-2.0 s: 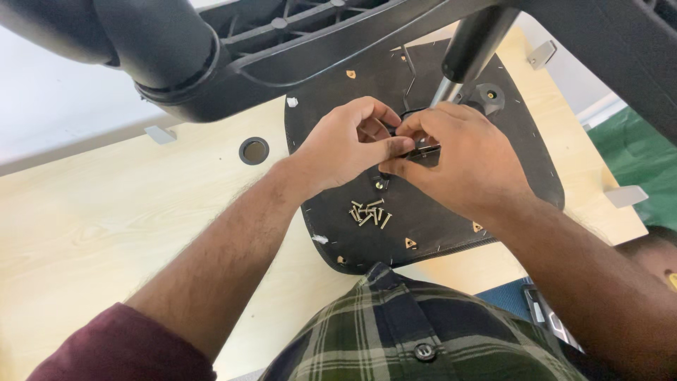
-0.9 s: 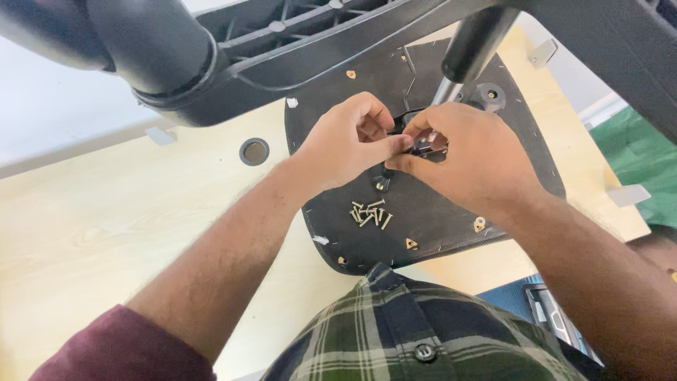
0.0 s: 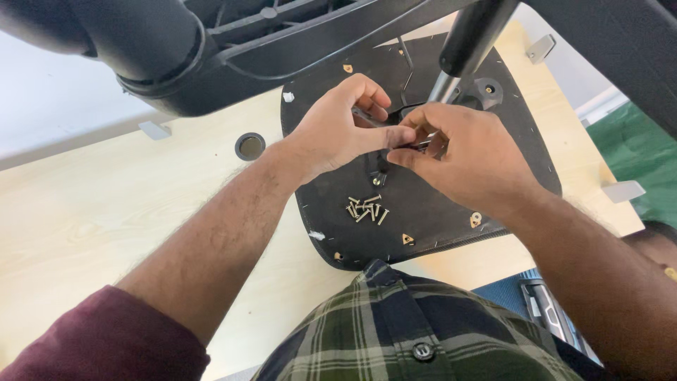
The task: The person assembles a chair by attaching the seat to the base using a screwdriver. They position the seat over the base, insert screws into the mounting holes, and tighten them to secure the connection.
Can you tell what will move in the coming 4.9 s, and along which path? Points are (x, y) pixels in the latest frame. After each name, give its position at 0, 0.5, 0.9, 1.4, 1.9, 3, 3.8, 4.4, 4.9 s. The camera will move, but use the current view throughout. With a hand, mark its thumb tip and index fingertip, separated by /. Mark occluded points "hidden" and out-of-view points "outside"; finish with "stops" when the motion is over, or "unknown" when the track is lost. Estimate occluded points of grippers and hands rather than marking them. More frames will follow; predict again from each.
black-handled screwdriver: (413, 145) (406, 147) (401, 149) (402, 150) (401, 157) (459, 132) (491, 156) (532, 157) (550, 146)
black star-shaped chair base: (365, 21) (365, 21) (365, 21) (365, 21) (365, 21) (365, 21) (529, 28) (524, 23) (279, 38)
brass screw: hidden hidden hidden hidden hidden hidden (324, 203) (310, 205) (291, 214)
brass screw: (377, 181) (364, 185) (364, 185) (367, 184) (369, 184) (306, 183) stops
left hand: (406, 142)/(385, 110) (409, 140)/(391, 112) (411, 138)/(402, 100) (414, 139)/(404, 103) (416, 147)/(394, 115) (330, 206)/(329, 193) (328, 213)/(319, 201) (316, 206)/(311, 203) (288, 215)/(288, 212)
right hand: (396, 159)/(407, 139) (388, 161)/(408, 141) (388, 162)/(395, 135) (389, 168)/(393, 134) (386, 174)/(393, 140) (479, 82)/(468, 94) (516, 72)/(439, 112) (574, 41)/(468, 42) (555, 2)/(477, 54)

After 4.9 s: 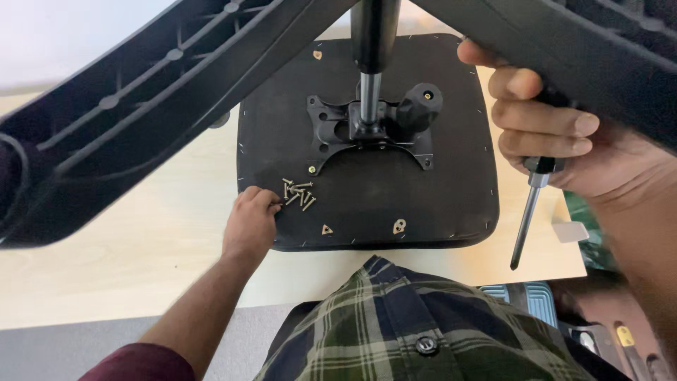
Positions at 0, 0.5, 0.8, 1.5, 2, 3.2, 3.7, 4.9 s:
black-handled screwdriver: (544, 161) (545, 133) (534, 120) (461, 146) (454, 140) (614, 99) (572, 106) (437, 152)
black star-shaped chair base: (286, 21) (295, 21) (296, 12) (229, 27) (229, 27) (255, 1) (227, 58) (227, 58)
brass screw: (278, 204) (257, 207) (289, 191) (385, 156) (389, 162) stops
left hand: (275, 205)/(276, 201) (259, 209)/(256, 206) (288, 190)/(287, 184) (384, 160)/(385, 148) (393, 165)/(396, 153) (394, 169)/(395, 161) (397, 171)/(396, 162) (389, 166)/(388, 164)
right hand: (566, 17)/(483, 61) outside/(462, 28) outside/(520, 27) (453, 130)/(459, 120) (445, 136)/(453, 119) outside/(613, 60) (530, 55)/(528, 42) (420, 168)/(426, 141)

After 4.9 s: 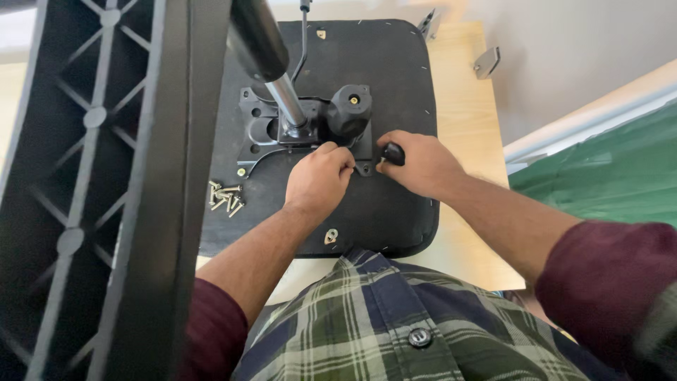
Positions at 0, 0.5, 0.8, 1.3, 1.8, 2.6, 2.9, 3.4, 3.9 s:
black-handled screwdriver: (395, 155) (393, 159) (385, 163) (373, 166) (369, 164) (415, 147) (418, 137) (408, 137) (401, 144)
brass screw: (350, 167) (350, 168) (352, 169) (357, 171) (358, 172) stops
left hand: (348, 170)/(348, 168) (350, 171)/(347, 169) (350, 172)/(349, 169) (354, 173)/(355, 167) (359, 168)/(356, 163) (359, 174)/(359, 168) (358, 175)/(359, 172) (362, 186)/(361, 166) (363, 182)/(362, 172)
right hand: (379, 171)/(384, 144) (377, 170)/(389, 161) (371, 172)/(379, 161) (367, 178)/(374, 168) (364, 175)/(378, 168) (397, 143)/(404, 134) (412, 126)/(419, 116) (403, 132)/(407, 118) (395, 141)/(402, 125)

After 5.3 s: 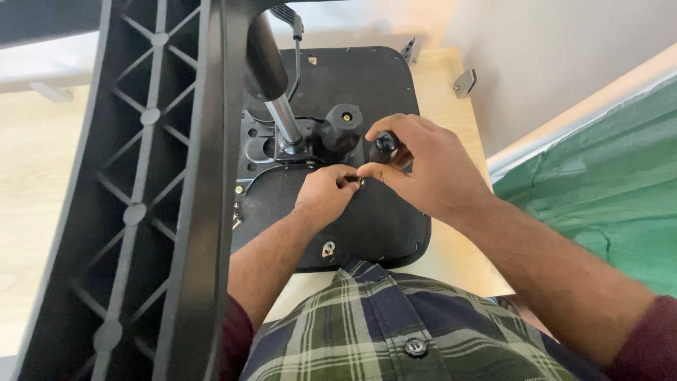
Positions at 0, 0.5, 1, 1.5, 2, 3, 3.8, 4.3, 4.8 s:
black-handled screwdriver: (381, 151) (389, 146) (386, 148) (388, 147) (390, 146) (393, 141) stops
black star-shaped chair base: (217, 21) (217, 21) (217, 21) outside outside outside stops
brass screw: (361, 181) (365, 183) (374, 182) (372, 179) (371, 175) (380, 176) stops
left hand: (356, 184)/(357, 175) (388, 137)/(372, 138) (391, 122)/(363, 140) (320, 111)/(303, 135) (216, 129)/(223, 139) (395, 147)/(400, 122) (402, 141)/(383, 126) (398, 138)/(378, 122) (399, 134)/(374, 121)
right hand: (361, 172)/(375, 138) (366, 154)/(396, 138) (370, 170)/(376, 151) (368, 169)/(371, 151) (379, 167)/(375, 149) (378, 165)/(382, 121) (384, 158)/(389, 127) stops

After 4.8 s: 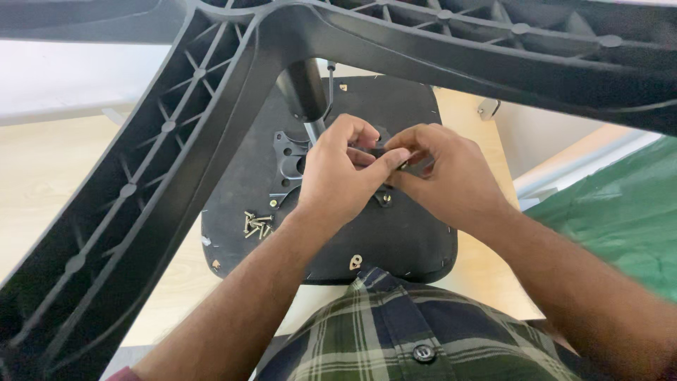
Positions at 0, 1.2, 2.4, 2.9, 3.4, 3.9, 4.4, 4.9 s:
left hand: (400, 156)/(378, 146) (400, 157)/(376, 149) (406, 165)/(379, 151) (403, 168)/(377, 153) (409, 173)/(382, 157) (414, 174)/(388, 153) (408, 173)/(387, 147) (415, 179)/(390, 146)
right hand: (386, 177)/(394, 148) (377, 182)/(387, 146) (388, 179)/(391, 154) (387, 191)/(399, 162) (397, 185)/(403, 161) (406, 179)/(403, 155) (399, 185)/(401, 160) (406, 185)/(409, 162)

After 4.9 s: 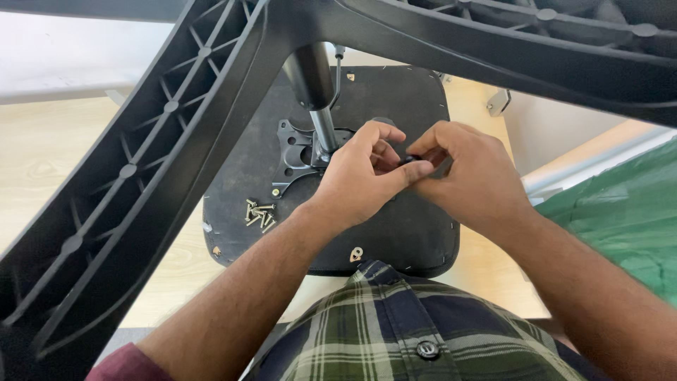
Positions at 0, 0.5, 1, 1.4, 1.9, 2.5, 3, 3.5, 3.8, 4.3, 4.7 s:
left hand: (423, 171)/(398, 138) (419, 165)/(399, 144) (421, 170)/(399, 139) (421, 164)/(401, 139) (423, 171)/(400, 142) (422, 170)/(405, 139) (421, 171)/(404, 141) (413, 158)/(406, 130) stops
right hand: (414, 178)/(417, 154) (410, 177)/(419, 152) (411, 177)/(417, 154) (408, 178)/(421, 154) (409, 185)/(427, 161) (415, 188)/(410, 154) (413, 187)/(411, 148) (407, 186)/(410, 150) (399, 185)/(422, 152) stops

